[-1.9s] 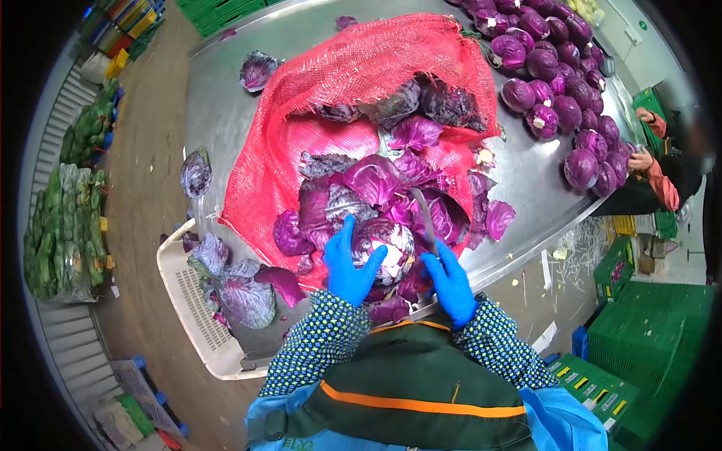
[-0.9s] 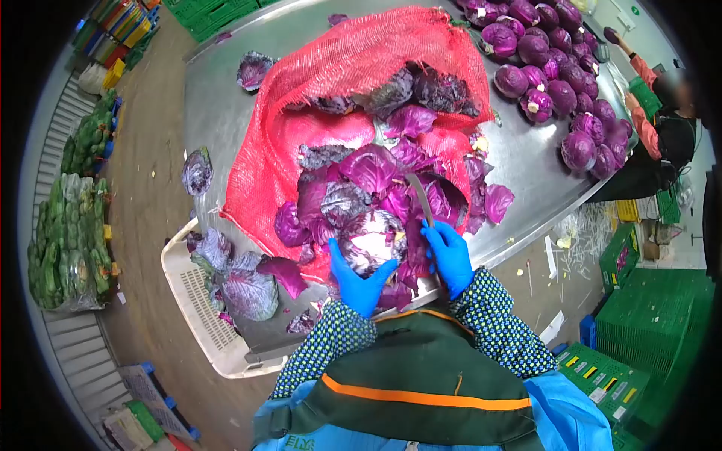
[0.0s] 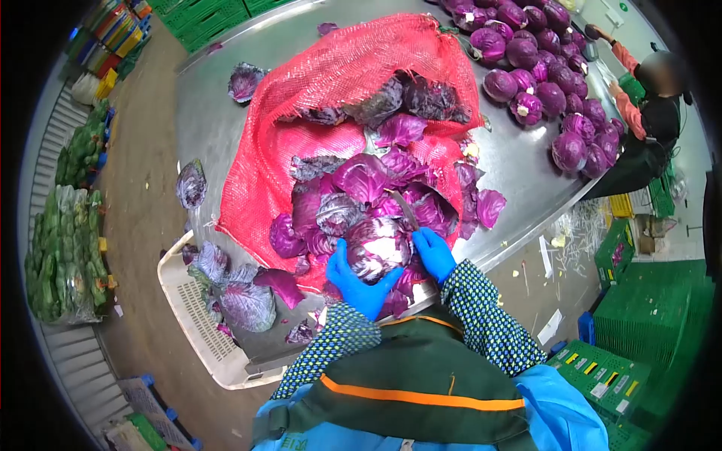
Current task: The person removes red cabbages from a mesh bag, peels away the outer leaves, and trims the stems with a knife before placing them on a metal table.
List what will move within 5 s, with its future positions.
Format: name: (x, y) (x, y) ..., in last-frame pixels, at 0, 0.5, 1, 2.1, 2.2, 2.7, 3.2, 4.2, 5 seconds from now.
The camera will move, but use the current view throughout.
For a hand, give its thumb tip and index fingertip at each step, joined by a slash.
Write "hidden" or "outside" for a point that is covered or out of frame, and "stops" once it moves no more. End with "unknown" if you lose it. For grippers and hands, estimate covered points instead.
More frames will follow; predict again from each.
curved knife with red handle: (408, 214) (478, 140) (339, 221) (376, 193) (406, 149) (389, 221) (404, 231) (399, 224) (426, 235)
red cabbage: (377, 249) (348, 248) (350, 241) (364, 265) (366, 257) (366, 260) (364, 260) (375, 286) (389, 269)
left hand: (397, 273)/(335, 244) (359, 267)/(317, 229) (374, 253)/(310, 222) (333, 251)/(338, 249) (331, 247)/(334, 246) (354, 255)/(328, 241) (351, 268)/(325, 231) (396, 312)/(352, 272) (351, 256)/(351, 248)
right hand: (413, 236)/(412, 235) (466, 170)/(485, 131) (372, 232)/(355, 211) (377, 228)/(381, 222) (392, 199)/(398, 193) (385, 246)/(386, 239) (396, 261)/(393, 247) (408, 246)/(404, 231) (419, 272)/(412, 246)

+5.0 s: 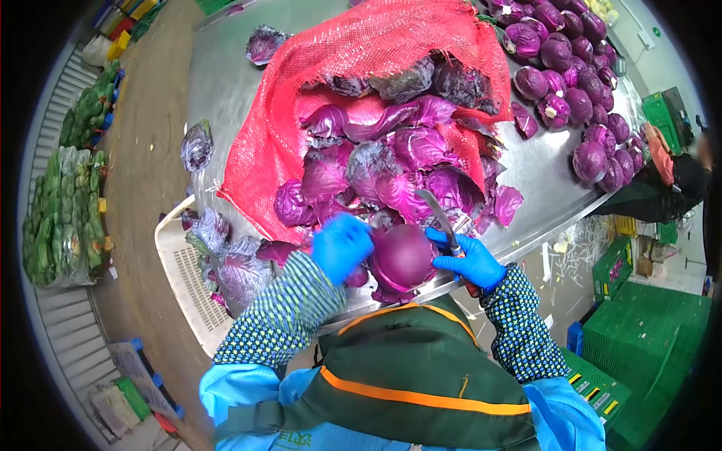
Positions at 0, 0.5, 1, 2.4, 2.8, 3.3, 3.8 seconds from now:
curved knife with red handle: (444, 225) (464, 183) (397, 214) (394, 253) (410, 246) (435, 231) (382, 228)
red cabbage: (402, 256) (387, 236) (384, 236) (374, 277) (378, 269) (368, 259) (368, 259)
left hand: (364, 238)/(365, 230) (401, 267)/(368, 200) (405, 261)/(369, 209) (357, 310)/(358, 255) (354, 294)/(356, 244) (330, 214)/(329, 208) (333, 257)/(306, 235)
right hand: (434, 263)/(428, 235) (451, 214)/(454, 192) (414, 246)/(411, 221) (393, 296)/(389, 251) (403, 285)/(402, 252) (420, 260)/(422, 254) (379, 235)/(384, 223)

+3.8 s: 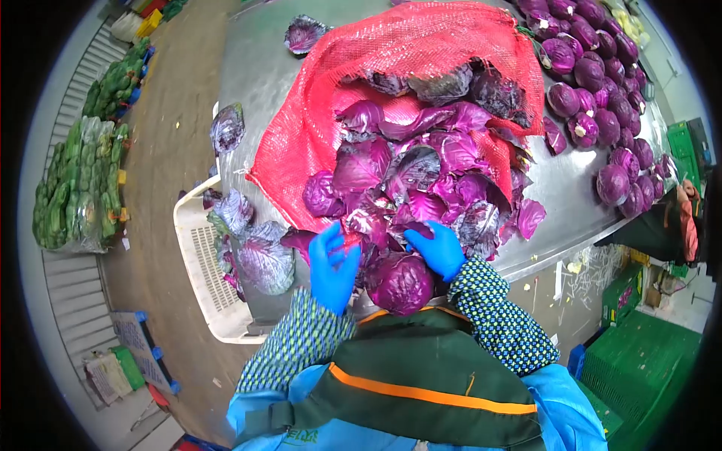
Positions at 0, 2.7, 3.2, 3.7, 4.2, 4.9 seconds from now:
curved knife with red handle: (408, 228) (586, 105) (514, 81) (531, 94) (518, 135) (482, 219)
red mesh bag: (389, 101) (428, 80) (430, 98) (412, 99) stops
small red cabbage: hidden (390, 81) (390, 81) (384, 157) (171, 302) hidden
red cabbage: hidden (509, 78) (489, 114) (489, 126) (436, 153) (388, 203)
left hand: (359, 251)/(334, 226) (351, 40)/(357, 37) (305, 62)/(301, 54) (402, 171)/(364, 126) (174, 301)/(140, 295) (383, 238)/(350, 173)
right hand: (405, 234)/(410, 222) (585, 92)/(561, 87) (500, 81)/(493, 75) (517, 112)/(513, 104) (473, 132)/(471, 116) (460, 215)/(447, 207)

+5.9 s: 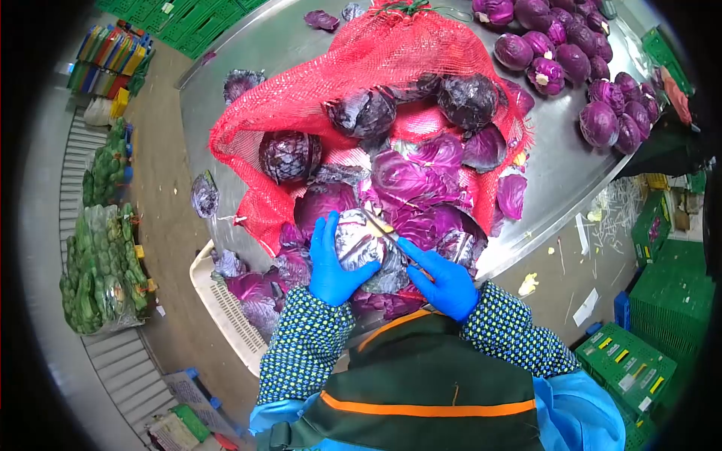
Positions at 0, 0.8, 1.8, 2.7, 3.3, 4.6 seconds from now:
curved knife with red handle: (386, 232) (378, 237) (380, 250) (368, 180) (355, 112) (387, 229)
red cabbage: (361, 242) (345, 257) (336, 262) (352, 254) (355, 275) (365, 283)
purple cabbage leaf: hidden hidden hidden hidden (324, 169) (337, 133)
left hand: (377, 263)/(328, 212) (297, 282)/(258, 254) (358, 286)/(324, 248) (382, 273)/(327, 225) (372, 287)/(333, 249) (387, 305)/(341, 264)
right hand: (411, 275)/(405, 239) (382, 261)/(387, 232) (403, 280)/(398, 247) (381, 248)/(366, 226) (363, 154)/(376, 127) (395, 251)/(391, 228)

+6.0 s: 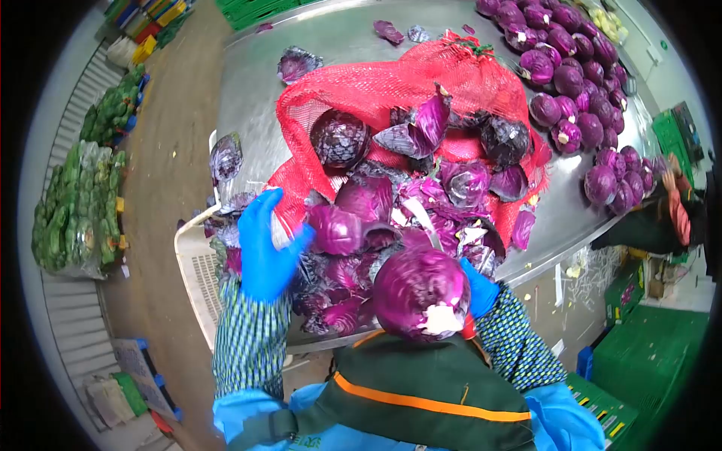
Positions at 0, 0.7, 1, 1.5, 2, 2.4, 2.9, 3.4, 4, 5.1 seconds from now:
curved knife with red handle: (434, 239) (397, 253) (425, 219) (429, 220) (411, 220) (422, 230) (455, 205) (454, 238) (452, 239) (606, 138)
red cabbage: (421, 293) (393, 259) (391, 263) (355, 258) (361, 256) (357, 259) (346, 271) (412, 283) (437, 300) (618, 106)
left hand: (319, 241)/(299, 199) (404, 276)/(366, 234) (405, 284)/(366, 241) (378, 298)/(315, 246) (388, 293)/(315, 244) (369, 291)/(309, 246) (316, 280)/(346, 254) (393, 311)/(380, 251) (416, 322)/(412, 302) (356, 131)/(345, 115)
right hand: (443, 261)/(415, 264) (426, 286)/(415, 261) (426, 249)/(425, 219) (408, 246)/(409, 233) (399, 264)/(408, 252) (400, 263)/(409, 261) (449, 224)/(448, 227) (458, 261)/(423, 245) (437, 275)/(413, 265) (609, 126)/(597, 118)

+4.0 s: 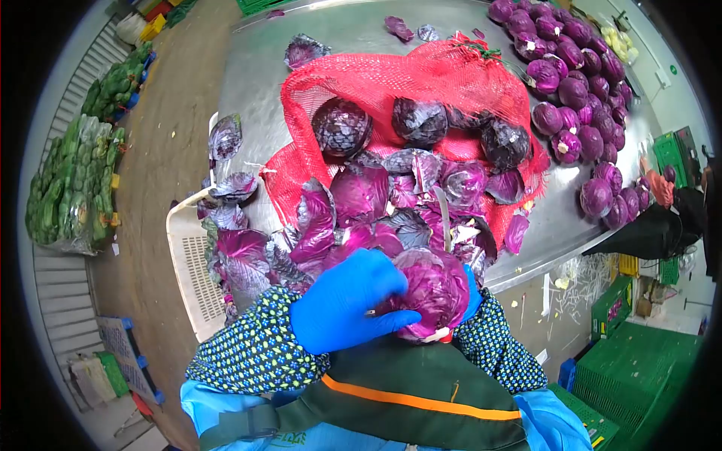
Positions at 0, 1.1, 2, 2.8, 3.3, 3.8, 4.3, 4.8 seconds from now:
curved knife with red handle: (446, 235) (605, 151) (464, 173) (433, 232) (439, 253) (430, 238) (449, 249) (442, 237)
red cabbage: (426, 293) (620, 122) hidden hidden hidden hidden hidden hidden
red cabbage: (341, 127) (354, 126) (398, 235) (395, 219) (405, 251) (398, 255) (402, 239) (424, 254)
purple cabbage leaf: hidden hidden hidden hidden hidden (340, 244) (324, 247) (324, 247)
left hand: (405, 312)/(403, 291) (358, 121)/(348, 105) (389, 273)/(372, 203) (397, 256)/(372, 194) (399, 271)/(390, 224) (322, 248)/(328, 224) (400, 280)/(373, 224) (433, 290)/(409, 228)
right hand: (428, 269)/(404, 258) (610, 140)/(598, 131) (453, 172)/(445, 164) (437, 251)/(443, 242) (419, 268)/(430, 237) (419, 269)/(428, 236) (446, 252)/(444, 239) (449, 267)/(452, 245)

